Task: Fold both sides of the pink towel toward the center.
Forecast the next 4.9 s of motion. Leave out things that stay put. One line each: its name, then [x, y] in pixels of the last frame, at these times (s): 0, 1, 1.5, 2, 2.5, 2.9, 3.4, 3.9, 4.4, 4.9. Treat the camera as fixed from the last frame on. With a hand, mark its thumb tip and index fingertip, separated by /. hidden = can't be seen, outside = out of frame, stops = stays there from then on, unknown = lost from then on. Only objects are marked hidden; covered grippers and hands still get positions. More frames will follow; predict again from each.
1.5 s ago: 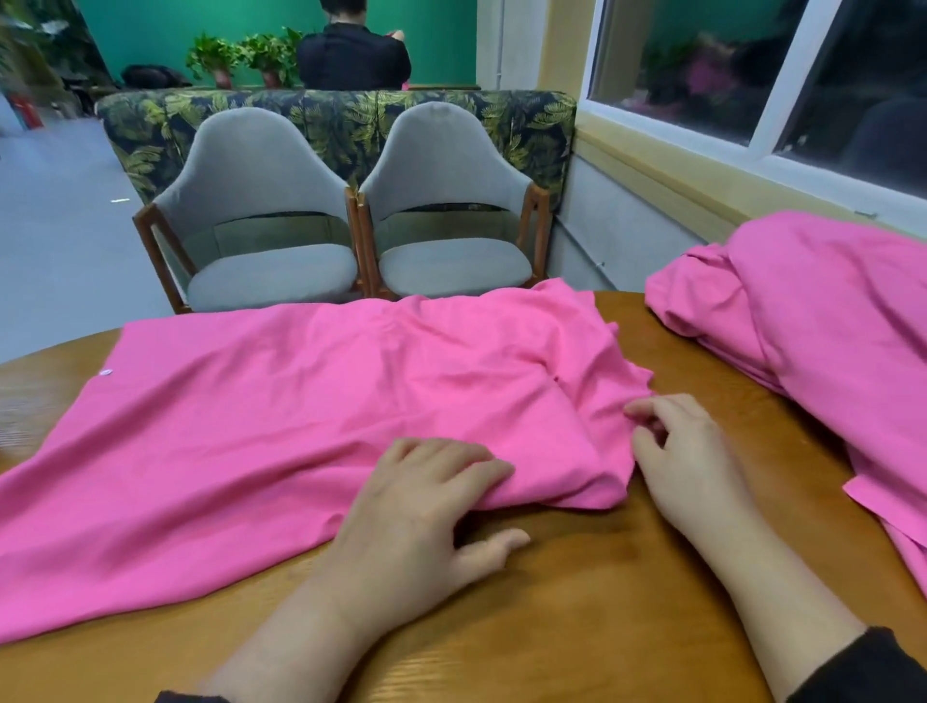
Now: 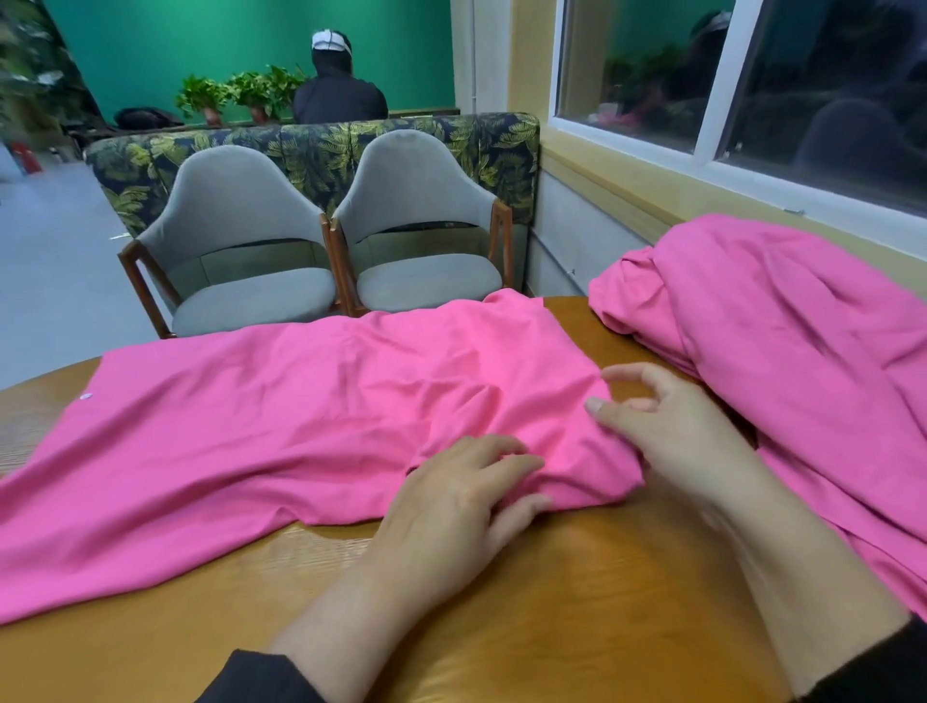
pink towel: [333, 417] [300, 418] [306, 425] [312, 427] [310, 428] [316, 427] [326, 425] [356, 392] [363, 401] [362, 401]
left hand: [542, 488]/[537, 459] [307, 467]/[310, 473] [327, 511]/[320, 514] [428, 560]/[421, 471] [511, 523]/[514, 475] [543, 513]/[531, 445] [529, 466]/[528, 456] [482, 334]/[477, 323] [491, 348]/[481, 333] [491, 347]/[482, 333]
right hand: [587, 406]/[595, 376] [525, 480]/[539, 490] [495, 513]/[507, 516] [516, 525]/[519, 485] [621, 440]/[624, 417] [620, 423]/[614, 403] [606, 427]/[602, 417] [559, 311]/[554, 324] [544, 271]/[556, 278] [530, 295]/[544, 299]

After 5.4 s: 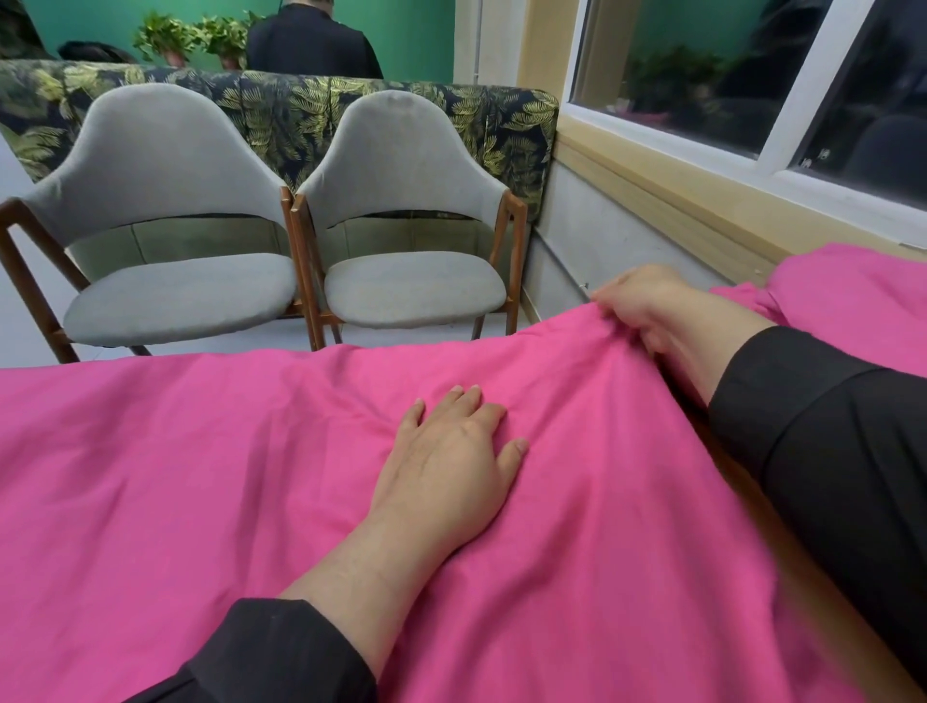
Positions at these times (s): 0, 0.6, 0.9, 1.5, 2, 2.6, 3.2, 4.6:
pink towel: [304, 493] [306, 501] [302, 575] [255, 669] outside outside outside outside
left hand: [523, 433]/[505, 399] [523, 432]/[503, 406] [678, 571]/[633, 501] outside outside outside outside outside
right hand: [599, 312]/[591, 304] [639, 362]/[623, 389] [741, 534]/[711, 535] outside/[860, 610] outside/[589, 669] outside outside outside

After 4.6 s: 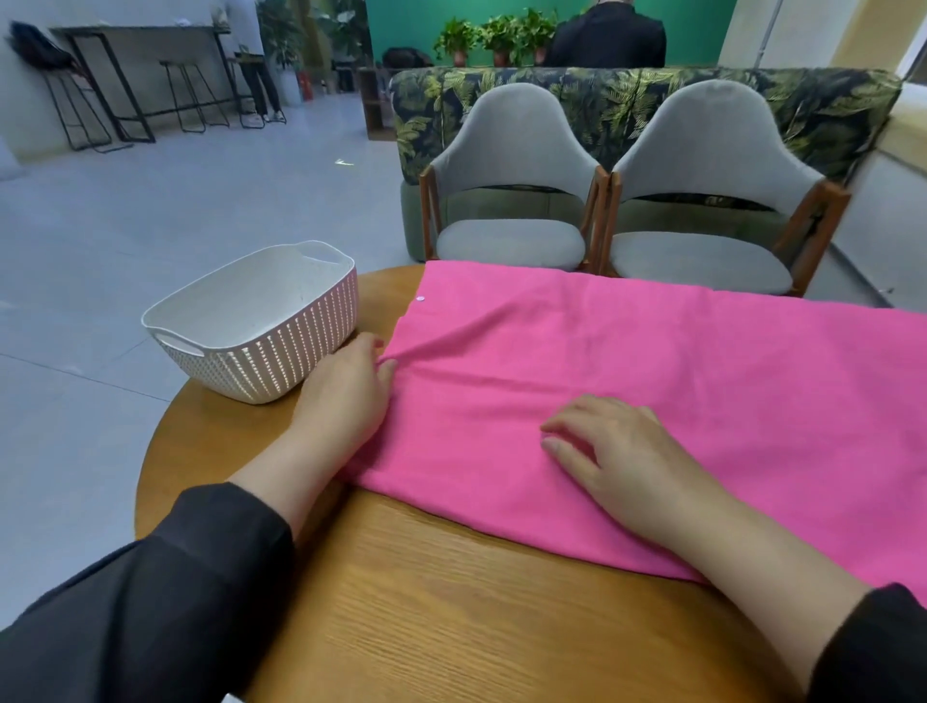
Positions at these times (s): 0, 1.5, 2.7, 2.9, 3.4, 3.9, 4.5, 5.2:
pink towel: [652, 391] [613, 392] [604, 372] [608, 374] [607, 376] [628, 390] [651, 393] [635, 404]
left hand: [393, 358]/[377, 342] [419, 290]/[408, 293] [472, 240]/[465, 266] [431, 226]/[431, 249] [457, 273]/[426, 277] [518, 300]/[509, 271] [349, 400]/[322, 377] [301, 409]/[305, 399]
right hand: [540, 438]/[536, 424] [589, 313]/[580, 312] [586, 287]/[578, 278] [591, 284]/[586, 279] [586, 286]/[583, 284] [560, 328]/[564, 322] [549, 455]/[550, 410] [615, 488]/[617, 488]

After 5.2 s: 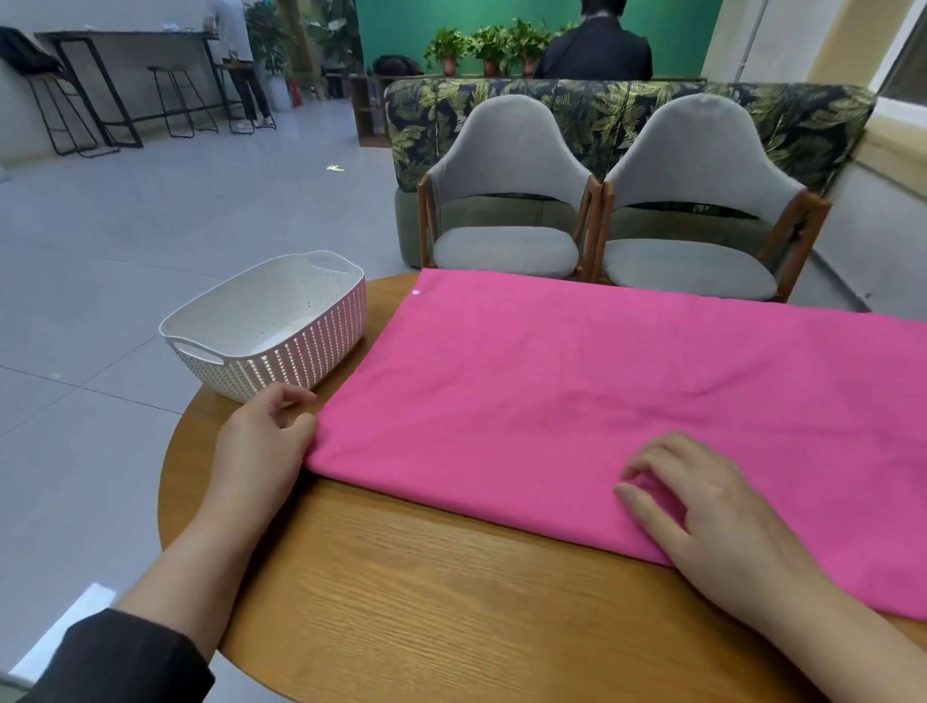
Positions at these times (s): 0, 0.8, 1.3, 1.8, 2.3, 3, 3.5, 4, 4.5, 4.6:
pink towel: [637, 406] [711, 426] [708, 426] [749, 440] [822, 499] [775, 484] [787, 485] [648, 451] [627, 444] [627, 445]
left hand: [316, 415]/[320, 404] [560, 550]/[521, 537] [887, 594]/[859, 594] outside outside outside outside [625, 492]/[598, 464] [401, 448]/[375, 441] [370, 446]/[336, 436]
right hand: [620, 484]/[622, 484] [840, 620]/[798, 548] outside outside outside outside outside [701, 428]/[675, 429] [603, 455]/[600, 452] [606, 455]/[601, 454]

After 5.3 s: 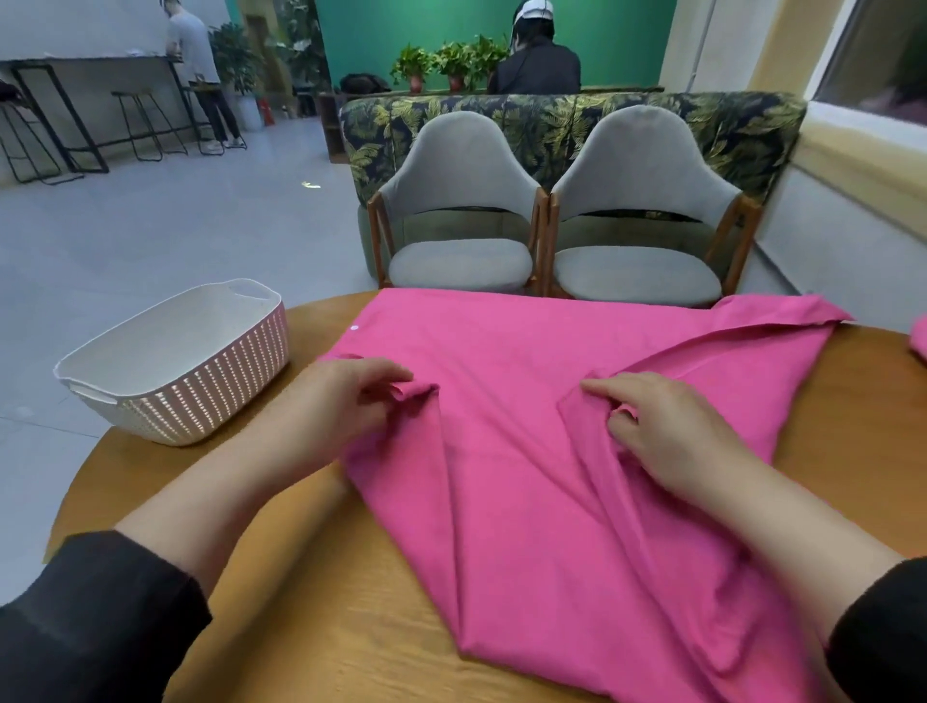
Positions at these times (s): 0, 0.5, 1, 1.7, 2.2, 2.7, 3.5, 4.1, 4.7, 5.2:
pink towel: [558, 457] [575, 401] [582, 409] [624, 482] [604, 463] [612, 452] [602, 456] [640, 453] [647, 461] [621, 452]
left hand: [379, 410]/[412, 382] [521, 330]/[501, 340] [523, 358]/[499, 370] [556, 486]/[531, 499] [475, 303]/[459, 324] [659, 384]/[650, 362] [592, 381]/[569, 378] [716, 298]/[743, 314] [671, 344]/[664, 334] [717, 347]/[708, 311]
right hand: [620, 418]/[583, 390] [646, 347]/[642, 351] [671, 382]/[681, 390] [801, 536]/[803, 542] [741, 336]/[766, 358] [794, 378]/[802, 388] [695, 394]/[702, 404] [806, 395]/[796, 425] [760, 452]/[736, 384] [732, 352]/[726, 349]

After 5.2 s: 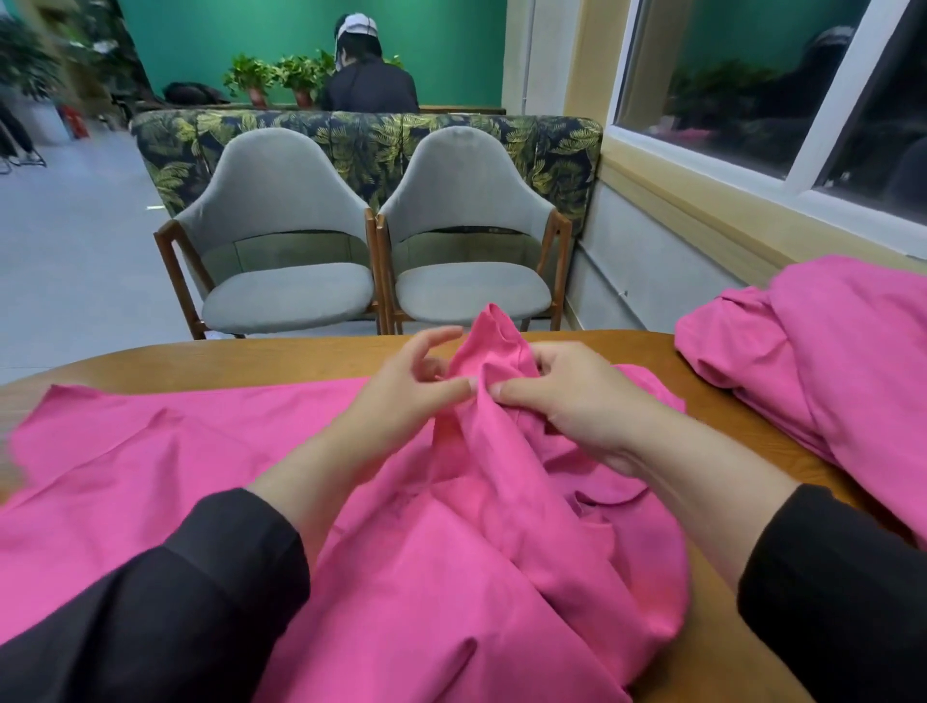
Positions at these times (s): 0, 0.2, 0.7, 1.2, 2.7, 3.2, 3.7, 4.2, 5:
pink towel: [384, 529] [389, 538] [388, 550] [425, 547] [449, 520] [449, 519] [458, 515] stops
left hand: [479, 387]/[473, 347] [470, 287]/[487, 316] [418, 202]/[445, 230] [503, 306]/[526, 335] [537, 415]/[533, 401] [535, 413]/[536, 398] [534, 413]/[532, 391] [533, 414]/[534, 398] [536, 414]/[537, 401]
right hand: [488, 394]/[485, 389] [487, 371]/[480, 374] [542, 455]/[540, 439] [710, 520]/[704, 512] [613, 379]/[595, 366] [576, 357]/[570, 353] [592, 375]/[577, 367] [678, 384]/[668, 380] [641, 356]/[641, 350]

